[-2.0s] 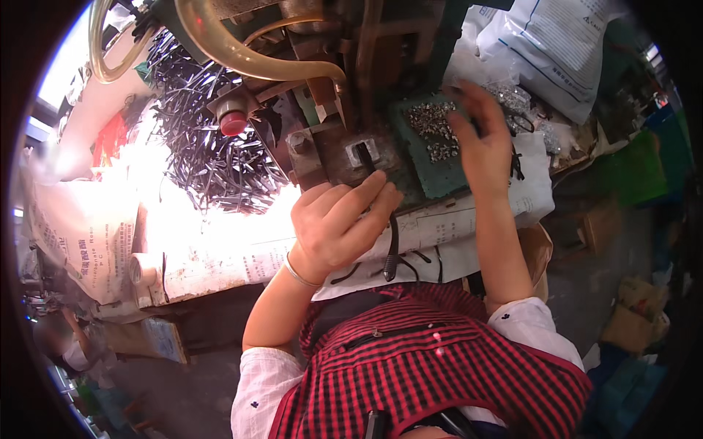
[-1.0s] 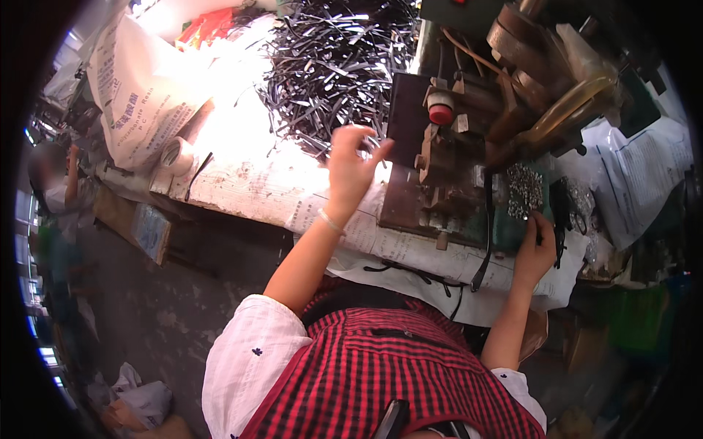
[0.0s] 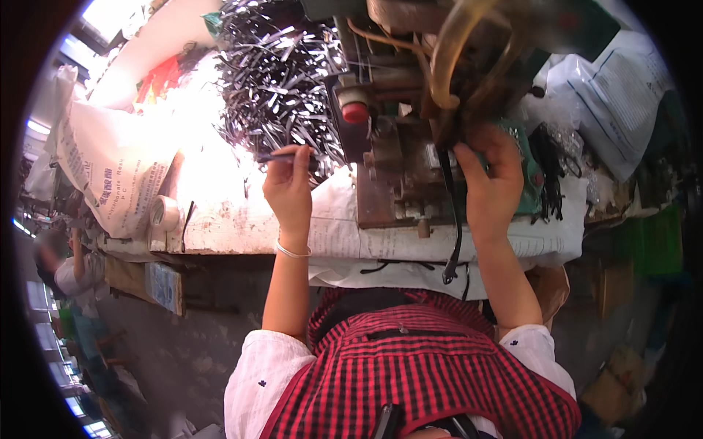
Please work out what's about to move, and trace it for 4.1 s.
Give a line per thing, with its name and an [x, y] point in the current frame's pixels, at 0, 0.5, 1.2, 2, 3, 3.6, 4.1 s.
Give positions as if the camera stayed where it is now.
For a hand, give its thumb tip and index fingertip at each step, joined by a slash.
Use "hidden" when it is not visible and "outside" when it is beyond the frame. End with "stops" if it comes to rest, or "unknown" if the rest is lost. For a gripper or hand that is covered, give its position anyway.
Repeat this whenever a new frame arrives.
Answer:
black eyeglass temple arm: [286, 158] [441, 228] [459, 217] [451, 215] [451, 215] hidden hidden
left hand: [302, 150]/[304, 152] [438, 224]/[450, 210] [455, 216]/[457, 210] [253, 122]/[254, 120] [350, 164]/[343, 158] [465, 215]/[464, 211] [366, 227]/[375, 220]
right hand: [456, 148]/[474, 124] [482, 185]/[488, 144] [502, 194]/[508, 188] [515, 173]/[514, 164] [456, 145]/[475, 114] [525, 167]/[532, 147] [504, 169]/[506, 167]

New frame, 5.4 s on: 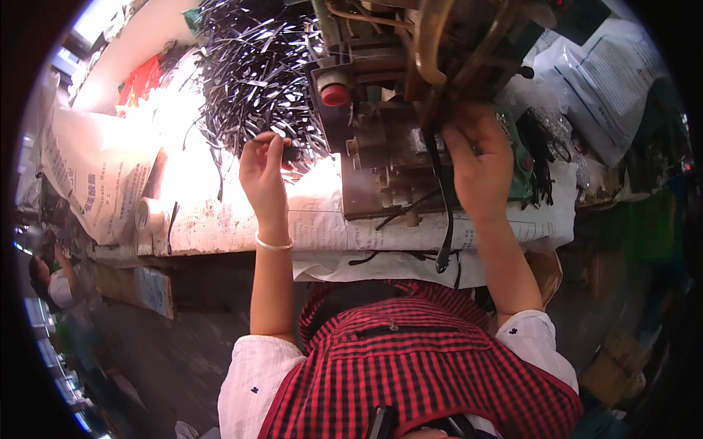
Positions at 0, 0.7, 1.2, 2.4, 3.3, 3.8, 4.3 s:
black eyeglass temple arm: [275, 144] [426, 205] [479, 190] [478, 192] [478, 192] hidden hidden
black eyeglass temple arm: hidden hidden hidden hidden [260, 140] [268, 100] [449, 203]
left hand: [273, 137]/[276, 137] [443, 203]/[446, 190] [460, 200]/[455, 189] [268, 178]/[270, 173] [269, 125]/[269, 124] [311, 83]/[311, 72] [446, 188]/[448, 185]
right hand: [448, 129]/[446, 111] [455, 148]/[454, 93] [494, 160]/[501, 149] [490, 139]/[493, 139] [453, 130]/[452, 116] [428, 129]/[450, 89] [499, 181]/[497, 165]

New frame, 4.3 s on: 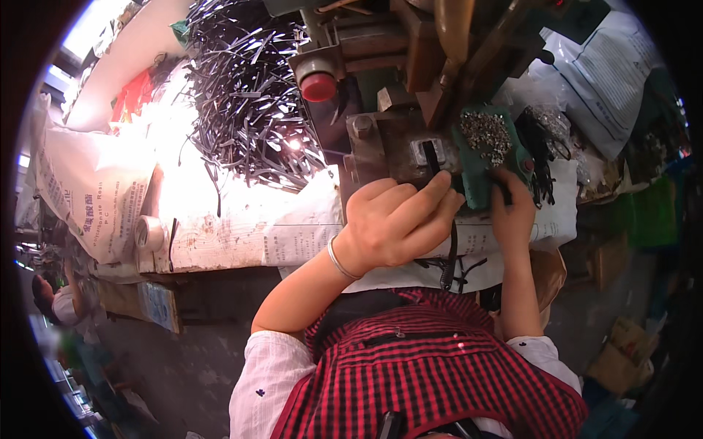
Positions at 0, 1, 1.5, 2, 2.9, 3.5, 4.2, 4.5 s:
black eyeglass temple arm: hidden hidden [245, 153] [257, 165] [427, 215] [441, 207] [464, 205] [464, 205]
left hand: [447, 197]/[448, 195] [209, 195]/[202, 192] [247, 150]/[243, 145] [254, 155]/[254, 142] [439, 225]/[454, 205] [439, 232]/[455, 212] [251, 177]/[250, 176] [281, 151]/[277, 159]
right hand: [499, 183]/[496, 166] [495, 165]/[495, 158] [496, 158]/[496, 149] [447, 136]/[460, 112] [489, 177]/[486, 162] [484, 175]/[486, 170] [498, 156]/[496, 146] [505, 169]/[502, 160]

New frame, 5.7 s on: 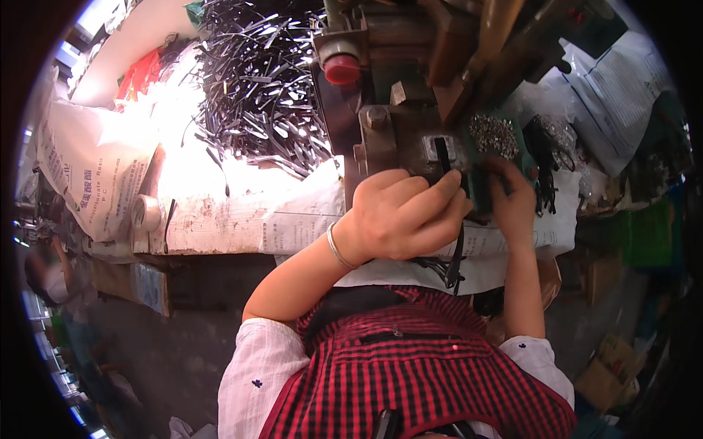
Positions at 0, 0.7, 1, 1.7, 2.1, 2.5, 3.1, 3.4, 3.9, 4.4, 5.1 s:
black eyeglass temple arm: hidden hidden hidden hidden [264, 147] [269, 88] [448, 213] [450, 214] [462, 207] stops
left hand: [455, 201]/[455, 197] [384, 230]/[389, 218] [275, 177]/[276, 157] [257, 150]/[255, 143] [258, 149]/[259, 141] [336, 87]/[332, 61] [450, 204]/[453, 199] [452, 205]/[457, 197] [210, 171]/[218, 157] [240, 158]/[238, 155] [285, 137]/[285, 137]
right hand: [499, 170]/[494, 153] [493, 171]/[497, 168] [503, 172]/[504, 167] [510, 171]/[511, 169] [492, 158]/[495, 147] [438, 150]/[466, 99] [523, 159]/[522, 142] [491, 177]/[495, 169] [511, 159]/[511, 148] [509, 146]/[508, 139] [454, 136]/[475, 109]

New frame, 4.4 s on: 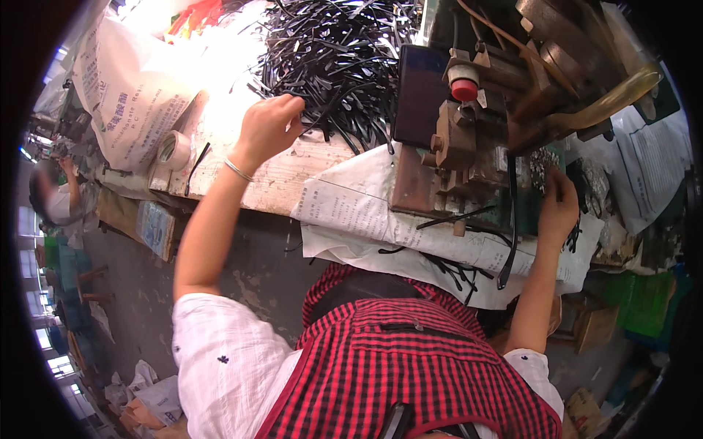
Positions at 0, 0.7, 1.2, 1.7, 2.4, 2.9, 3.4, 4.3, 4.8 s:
black eyeglass temple arm: hidden [333, 111] [499, 233] [504, 219] [516, 223] [516, 223] [516, 223] hidden hidden
black eyeglass temple arm: hidden hidden hidden hidden hidden [308, 112] [303, 135] [428, 178] [521, 222]
left hand: [292, 119]/[292, 114] [356, 109]/[355, 108] [499, 232]/[503, 228] [508, 224]/[514, 220] [335, 120]/[315, 126] [315, 113]/[314, 119] [311, 128]/[319, 122] [459, 101]/[457, 90] [500, 214]/[510, 215]
right hand: [551, 179]/[551, 172] [515, 155]/[538, 137] [534, 178]/[540, 149] [551, 200]/[551, 194] [533, 180]/[537, 176] [532, 169]/[535, 165] [558, 206]/[559, 198] [503, 152]/[536, 123] [547, 173]/[563, 149]

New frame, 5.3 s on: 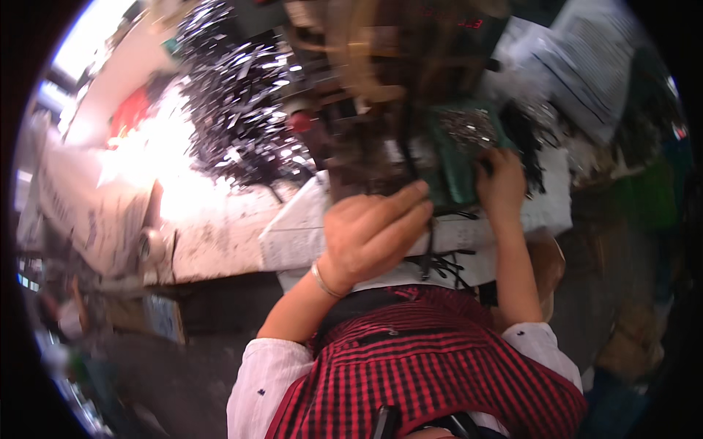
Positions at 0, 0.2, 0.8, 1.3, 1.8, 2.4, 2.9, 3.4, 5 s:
black eyeglass temple arm: hidden hidden hidden [240, 155] [260, 183] [419, 212] [451, 200] [451, 200] hidden
left hand: [408, 210]/[412, 201] [311, 159]/[284, 139] [259, 172]/[241, 181] [251, 157]/[256, 152] [285, 168]/[279, 162] [425, 192]/[426, 189] [350, 207]/[335, 190] [308, 156]/[291, 153] [428, 204]/[424, 195]
right hand: [483, 164]/[486, 157] [489, 157]/[489, 152] [484, 160]/[483, 150] [476, 160]/[475, 149] [409, 136]/[429, 103] [488, 148]/[491, 132] [477, 158]/[476, 152] [486, 152]/[483, 145] [469, 157]/[460, 135]

